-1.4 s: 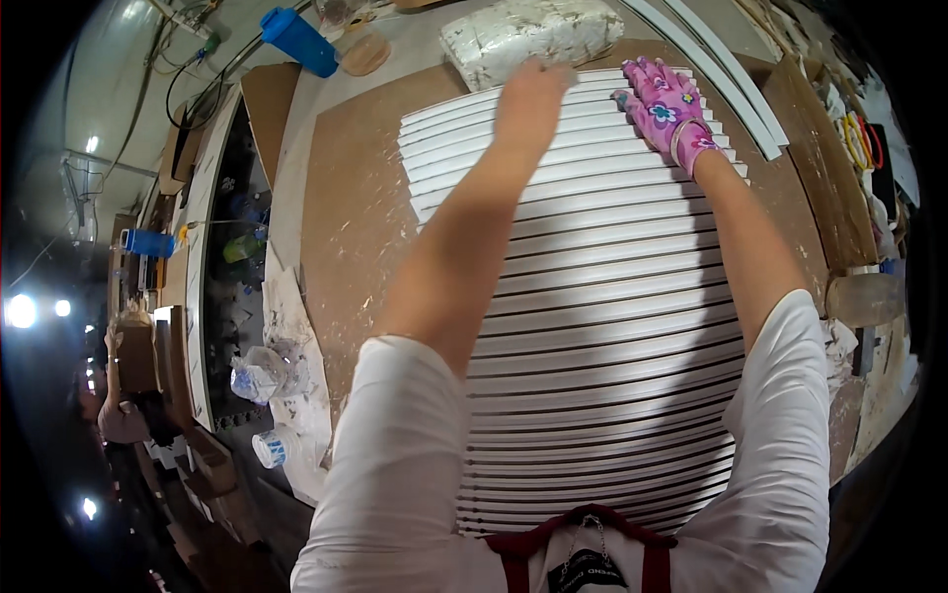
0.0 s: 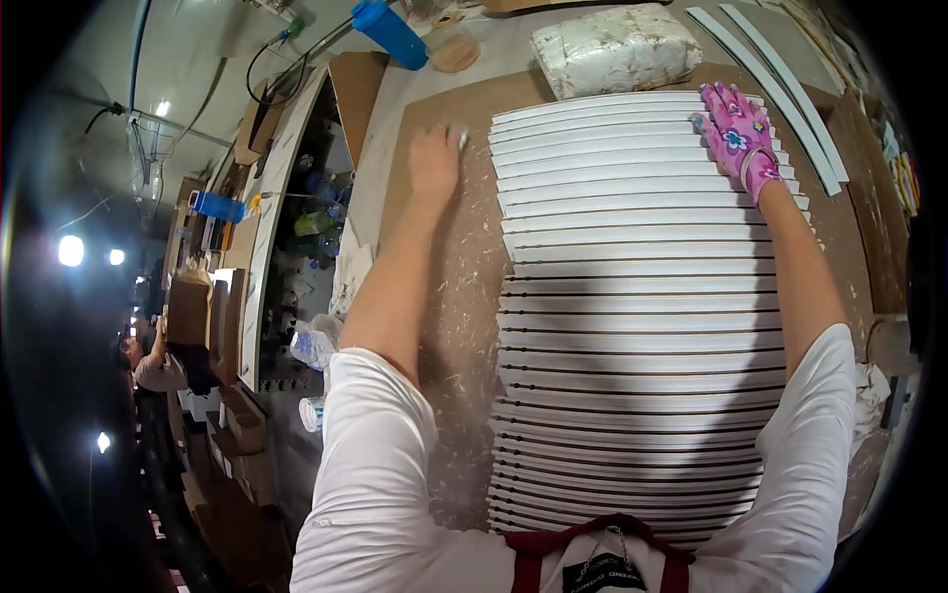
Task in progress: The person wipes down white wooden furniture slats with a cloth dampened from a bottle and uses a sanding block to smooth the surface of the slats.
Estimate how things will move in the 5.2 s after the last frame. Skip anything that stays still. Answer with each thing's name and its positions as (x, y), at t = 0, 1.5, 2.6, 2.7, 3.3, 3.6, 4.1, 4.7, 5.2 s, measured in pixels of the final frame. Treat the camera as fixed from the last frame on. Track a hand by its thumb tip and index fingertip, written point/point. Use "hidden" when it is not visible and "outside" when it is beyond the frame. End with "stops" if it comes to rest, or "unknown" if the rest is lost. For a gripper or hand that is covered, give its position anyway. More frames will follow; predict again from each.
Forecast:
small white and gray sanding block: (459, 139) (496, 156) (698, 138) (642, 135) (489, 151) (515, 147) (526, 145) (704, 134) (719, 132)
left hand: (476, 138)/(475, 122) (505, 164)/(499, 143) (700, 161)/(694, 133) (634, 157)/(628, 131) (502, 159)/(490, 140) (519, 163)/(511, 144) (531, 160)/(529, 135) (687, 162)/(689, 144) (706, 148)/(710, 123)
right hand: (705, 126)/(709, 93) (702, 122)/(710, 88) (725, 132)/(726, 100) (738, 139)/(735, 107) (735, 144)/(733, 110) (732, 147)/(727, 112) (730, 138)/(733, 105) (749, 196)/(753, 158) (750, 195)/(757, 159)

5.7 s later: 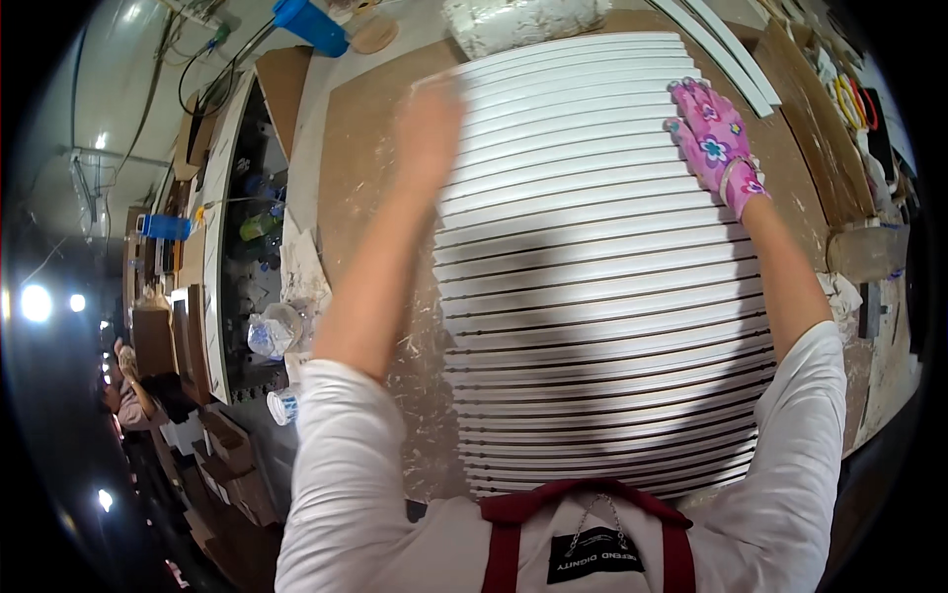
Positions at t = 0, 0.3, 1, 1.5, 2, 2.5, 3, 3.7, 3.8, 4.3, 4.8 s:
small white and gray sanding block: (458, 89) (532, 116) (361, 201) (579, 226) (484, 141) (665, 66) (669, 69) (686, 62) (680, 77) (772, 142) (630, 146)
left hand: (471, 105)/(463, 86) (521, 139)/(523, 114) (367, 212)/(361, 191) (554, 214)/(564, 178) (473, 142)/(463, 113) (473, 143)/(462, 116) (472, 143)/(463, 116) (466, 144)/(457, 117) (469, 144)/(460, 117) (474, 141)/(465, 113) (393, 164)/(429, 151)
right hand: (679, 122)/(682, 88) (685, 122)/(684, 90) (683, 120)/(681, 87) (607, 207)/(555, 234) (507, 158)/(506, 132) (666, 82)/(666, 80) (685, 84)/(677, 64) (692, 72)/(694, 64) (692, 84)/(692, 75) (766, 140)/(768, 130) (631, 159)/(632, 138)

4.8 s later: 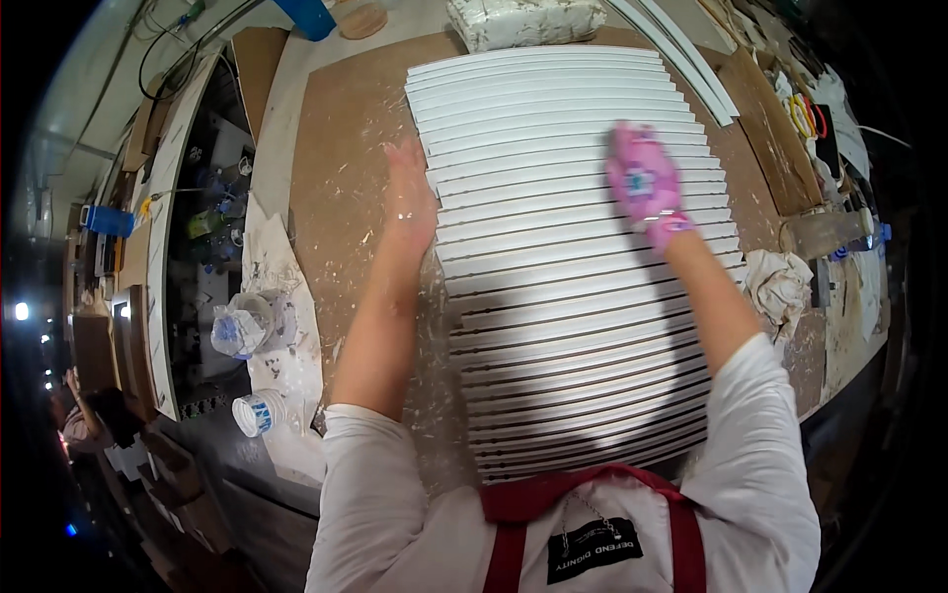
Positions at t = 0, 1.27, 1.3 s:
small white and gray sanding block: (612, 142) (493, 197) (536, 193)
left hand: (386, 143)/(414, 138) (458, 223)/(428, 177) (466, 227)/(440, 180)
right hand: (613, 153)/(613, 135) (510, 221)/(500, 192) (556, 208)/(545, 184)

